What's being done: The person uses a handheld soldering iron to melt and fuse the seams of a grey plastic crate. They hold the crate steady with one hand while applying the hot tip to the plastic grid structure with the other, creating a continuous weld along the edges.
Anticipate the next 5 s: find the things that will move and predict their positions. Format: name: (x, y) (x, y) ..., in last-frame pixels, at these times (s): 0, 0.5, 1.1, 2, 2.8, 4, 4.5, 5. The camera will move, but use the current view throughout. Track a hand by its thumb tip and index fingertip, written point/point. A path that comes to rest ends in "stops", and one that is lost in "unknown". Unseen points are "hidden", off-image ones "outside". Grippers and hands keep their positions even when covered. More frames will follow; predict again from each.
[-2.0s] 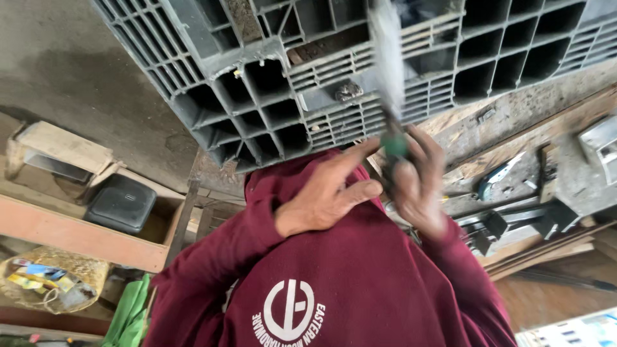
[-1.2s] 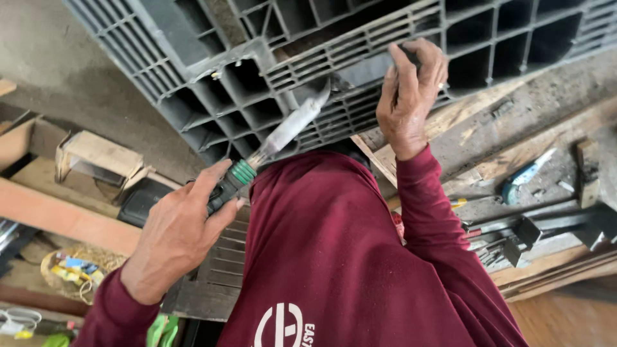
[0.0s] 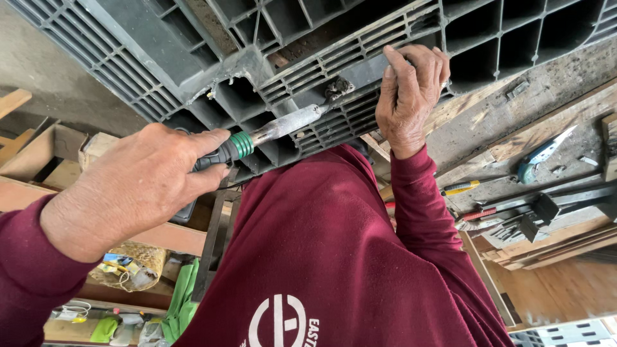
soldering iron with green and black handle: (257, 138) (256, 135) (256, 135) (271, 151) (273, 174) (359, 187) (338, 189) (341, 188)
left hand: (217, 180)/(222, 148) (223, 171)/(220, 132) (222, 168)/(223, 135) (247, 189)/(231, 158) (253, 213)/(237, 186) (313, 144)/(293, 88) (278, 55)/(283, 26) (302, 38)/(303, 18)
right hand: (390, 65)/(386, 48) (393, 63)/(388, 47) (393, 63)/(390, 48) (376, 57)/(371, 45) (402, 68)/(397, 56) (362, 220)/(371, 190) (342, 219)/(354, 186) (338, 215)/(360, 185)

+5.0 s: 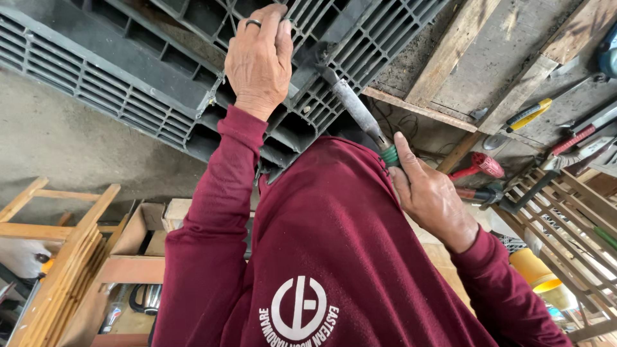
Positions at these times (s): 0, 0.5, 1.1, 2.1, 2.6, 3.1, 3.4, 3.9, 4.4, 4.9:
soldering iron with green and black handle: (383, 143) (391, 151) (385, 156) (394, 157) (392, 159) (405, 137) (412, 122) (403, 126) (397, 128) (399, 122)
left hand: (289, 24)/(283, 8) (290, 37)/(283, 21) (316, 95)/(304, 89) (311, 95)/(305, 84) (313, 94)/(303, 84) (312, 95)/(303, 85) (306, 90)/(301, 75) (305, 152)/(303, 137) (259, 27)/(246, 5) (275, 27)/(257, 10)
right hand: (391, 171)/(400, 131) (395, 179)/(403, 150) (391, 185)/(398, 151) (399, 195)/(411, 156) (401, 203)/(409, 159) (428, 180)/(435, 130) (450, 167)/(435, 120) (434, 168)/(423, 129) (420, 173)/(410, 131) (430, 174)/(406, 128)

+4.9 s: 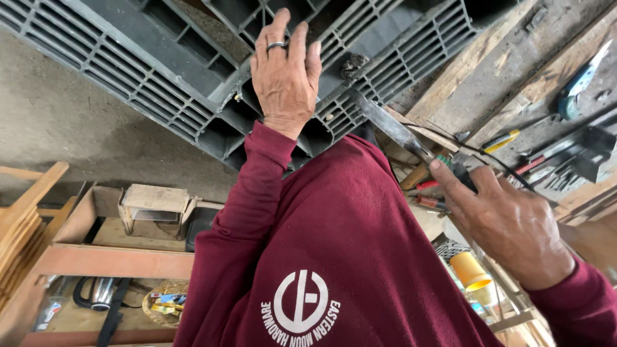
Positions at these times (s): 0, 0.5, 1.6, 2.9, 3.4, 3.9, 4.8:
soldering iron with green and black handle: (426, 156) (422, 158) (441, 129) (429, 146) (427, 152) (438, 168) (420, 150)
right hand: (448, 207)/(433, 163) (443, 208)/(432, 162) (470, 165)/(461, 128) (449, 183)/(446, 144) (443, 195)/(437, 156) (447, 203)/(451, 170) (443, 194)/(432, 154)

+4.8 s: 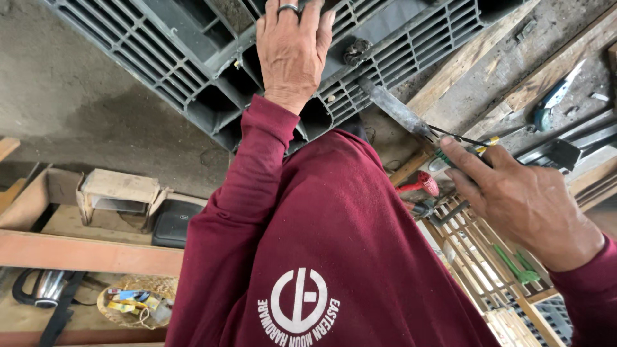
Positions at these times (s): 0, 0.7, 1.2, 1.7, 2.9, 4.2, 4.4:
soldering iron with green and black handle: (431, 138) (428, 146) (425, 148) (425, 150) (445, 118) (448, 110) (443, 122)
right hand: (452, 183)/(443, 142) (439, 192)/(435, 152) (432, 193)/(431, 153) (436, 191)/(432, 153) (470, 146)/(464, 118) (473, 135)/(463, 101) (462, 151)/(458, 116)

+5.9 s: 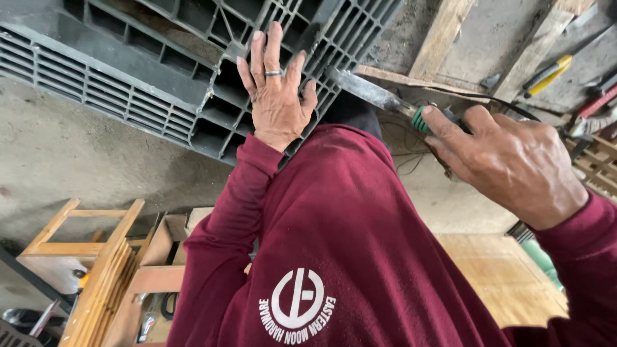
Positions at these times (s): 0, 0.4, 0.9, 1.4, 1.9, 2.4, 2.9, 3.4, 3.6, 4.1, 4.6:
soldering iron with green and black handle: (409, 111) (409, 111) (419, 137) (385, 139) (384, 139) (384, 140) (382, 139) (380, 136) (394, 132) (391, 159) (390, 153)
left hand: (313, 84)/(301, 58) (313, 83)/(300, 58) (309, 78)/(299, 65) (303, 72)/(298, 71) (304, 75)/(300, 74) (303, 74)/(299, 73) (302, 72)/(298, 71) (303, 71)/(299, 72) (306, 73)/(300, 70) (328, 89)/(304, 60) (328, 87)/(305, 61)
right hand: (437, 149)/(432, 111) (441, 147)/(434, 107) (424, 179)/(434, 140) (401, 165)/(394, 173) (402, 169)/(393, 176) (400, 167)/(389, 170) (397, 160)/(387, 168) (398, 155)/(389, 166) (407, 157)/(399, 157) (391, 191)/(406, 163) (396, 179)/(409, 156)

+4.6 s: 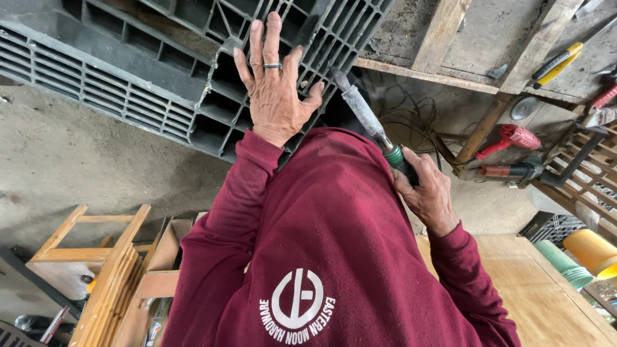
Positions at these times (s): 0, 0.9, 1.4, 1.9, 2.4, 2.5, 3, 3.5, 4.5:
soldering iron with green and black handle: (388, 146) (402, 129) (417, 98) (429, 94) (412, 110) (409, 107) (401, 123) (391, 148) (381, 147)
left hand: (322, 82)/(298, 55) (319, 80)/(300, 54) (297, 59)/(292, 70) (294, 56)/(292, 67) (294, 55)/(292, 65) (295, 56)/(292, 65) (302, 60)/(299, 61) (302, 60)/(297, 54) (301, 59)/(295, 53)
right hand: (394, 172)/(407, 148) (415, 159)/(422, 131) (441, 121)/(440, 91) (454, 119)/(450, 105) (444, 117)/(435, 132) (443, 119)/(431, 135) (428, 136)/(413, 142) (407, 172)/(399, 166) (395, 170)/(391, 167)

